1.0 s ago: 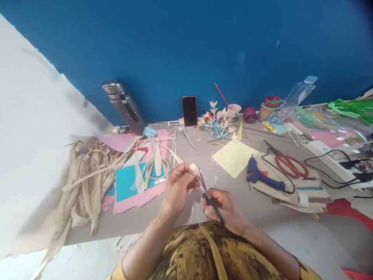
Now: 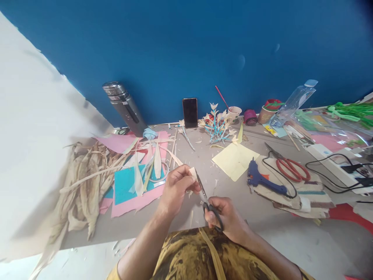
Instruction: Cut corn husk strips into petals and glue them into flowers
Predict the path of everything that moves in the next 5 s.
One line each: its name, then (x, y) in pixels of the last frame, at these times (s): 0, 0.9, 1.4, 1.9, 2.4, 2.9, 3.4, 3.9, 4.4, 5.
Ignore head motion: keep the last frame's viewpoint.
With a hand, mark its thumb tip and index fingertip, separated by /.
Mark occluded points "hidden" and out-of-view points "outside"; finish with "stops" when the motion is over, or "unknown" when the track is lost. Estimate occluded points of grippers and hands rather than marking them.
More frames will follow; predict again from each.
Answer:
black-handled scissors: (207, 202) (210, 205) (211, 207) (211, 203) (212, 203) (212, 204) (210, 206) (219, 210) (223, 218) (224, 222)
small corn husk petal piece: (193, 173) (196, 180) (197, 182) (198, 174) (200, 174) (199, 178) (196, 182) (197, 188) (198, 197) (197, 197)
left hand: (196, 180)/(194, 182) (200, 187)/(198, 189) (199, 188)/(198, 191) (199, 180)/(196, 183) (202, 180)/(199, 183) (200, 185)/(197, 187) (197, 189)/(195, 189) (194, 190)/(192, 189) (198, 197)/(194, 189) (195, 198)/(194, 191)
right hand: (204, 215)/(211, 220) (206, 218)/(214, 225) (209, 217)/(214, 227) (212, 216)/(213, 224) (207, 214)/(214, 222) (215, 217)/(213, 225) (208, 220)/(213, 227) (226, 227)/(220, 231) (228, 237)/(232, 238) (228, 244)/(233, 243)

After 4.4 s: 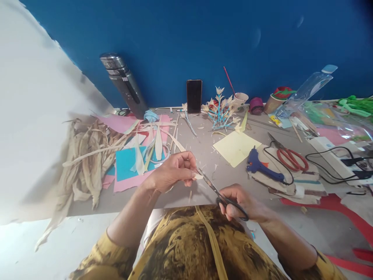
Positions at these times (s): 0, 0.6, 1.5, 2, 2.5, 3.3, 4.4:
black-handled scissors: (220, 197) (221, 200) (220, 199) (220, 203) (219, 202) (222, 164) (193, 167)
small corn husk petal piece: (198, 177) (196, 177) (194, 177) (194, 179) (195, 179) (204, 167) (185, 151)
left hand: (198, 176)/(194, 170) (195, 178)/(194, 171) (192, 172)/(188, 167) (193, 174)/(190, 170) (192, 174)/(189, 169) (201, 167)/(193, 166) (186, 155)/(183, 157)
right hand: (224, 212)/(226, 215) (223, 218)/(227, 218) (220, 215)/(227, 217) (219, 222)/(226, 220) (218, 219)/(226, 218) (206, 174)/(208, 169) (191, 174)/(191, 183)

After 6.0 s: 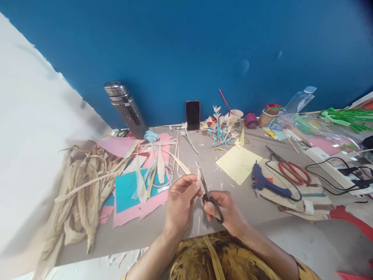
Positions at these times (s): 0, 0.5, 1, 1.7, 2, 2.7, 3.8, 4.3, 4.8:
black-handled scissors: (207, 195) (211, 190) (220, 186) (222, 182) (225, 185) hidden (221, 192) stops
small corn husk petal piece: (199, 177) (198, 175) (203, 182) (226, 218) (222, 223) (220, 210) (213, 182) (200, 163) (198, 155)
left hand: (200, 182)/(198, 182) (199, 181)/(197, 181) (203, 188)/(200, 186) (215, 223)/(218, 222) (219, 233)/(213, 226) (222, 212)/(217, 210) (215, 186)/(211, 187) (202, 168)/(199, 169) (198, 166)/(196, 167)
right hand: (203, 205)/(211, 216) (207, 197)/(212, 210) (221, 192)/(228, 188) (222, 188)/(228, 177) (226, 198)/(231, 192) (220, 209)/(220, 195) (218, 178)/(215, 179) (202, 170)/(202, 169) (199, 157)/(201, 160)

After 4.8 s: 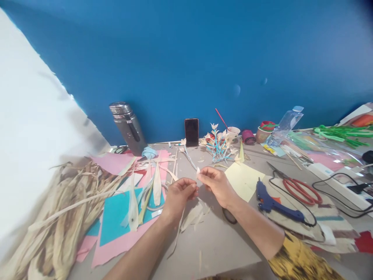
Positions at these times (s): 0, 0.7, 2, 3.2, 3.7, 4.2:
small corn husk petal piece: (198, 171) (202, 161) stops
narrow corn husk strip: (191, 217) (191, 217) (191, 217) (186, 180) (191, 183) (197, 204)
left hand: (198, 184)/(196, 185) (193, 183)/(195, 186) (183, 179)/(181, 177) (189, 185)/(188, 189) (194, 187)/(191, 194) (200, 199)/(197, 206)
right hand: (199, 174)/(201, 176) (205, 163)/(203, 163) (206, 200)/(203, 203) (194, 184)/(194, 188) (197, 186)/(197, 190) (206, 174)/(207, 178)

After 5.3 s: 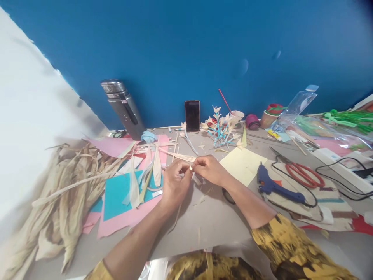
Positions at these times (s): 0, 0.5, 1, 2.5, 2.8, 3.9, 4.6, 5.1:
black-handled scissors: (227, 195) (227, 195) (227, 195) (223, 187) (225, 188) (220, 193) (220, 193) (215, 174)
narrow corn husk strip: (191, 168) (187, 164) (183, 157) (184, 163) (191, 163) (202, 170) (198, 174) (201, 177)
left hand: (190, 168)/(190, 174) (186, 164)/(184, 167) (181, 160)/(180, 165) (185, 165)/(185, 166) (193, 172)/(194, 171) (200, 175)/(199, 181) (201, 175)/(199, 179) (198, 171)/(195, 174)
right hand: (194, 168)/(195, 174) (192, 166)/(189, 171) (196, 155)/(192, 163) (227, 185)/(229, 186) (233, 194)/(237, 197) (214, 203)/(226, 204) (215, 199)/(231, 205) (205, 182)/(205, 181)

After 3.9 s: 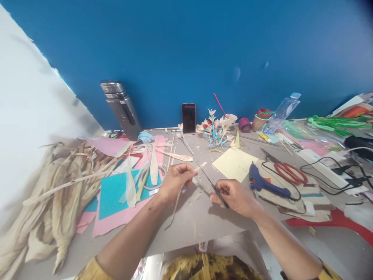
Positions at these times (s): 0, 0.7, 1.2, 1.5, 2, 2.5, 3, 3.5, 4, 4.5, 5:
black-handled scissors: (214, 189) (215, 188) (211, 170) (210, 170) (220, 167) (222, 183) (221, 196) (221, 197) (222, 199) (227, 206) (227, 170)
narrow corn husk strip: (198, 168) (195, 172) (197, 174) (197, 175) (201, 176) (201, 177) (201, 180) (200, 180) (200, 181) (201, 188) (200, 166)
left hand: (196, 173)/(195, 178) (197, 172)/(195, 177) (194, 168)/(191, 171) (198, 171)/(195, 174) (195, 166)/(196, 176) (200, 176)/(195, 179) (198, 179)/(194, 181) (199, 178)/(194, 181) (199, 179)/(195, 182) (201, 185)/(197, 187) (200, 172)/(197, 175)
right hand: (209, 199)/(221, 200) (210, 196)/(225, 200) (201, 178)/(201, 178) (199, 175)/(198, 176) (206, 176)/(210, 172) (221, 192)/(218, 198) (226, 211)/(229, 217) (224, 209)/(232, 219) (224, 213)/(235, 222) (228, 219)/(242, 224) (212, 178)/(214, 177)

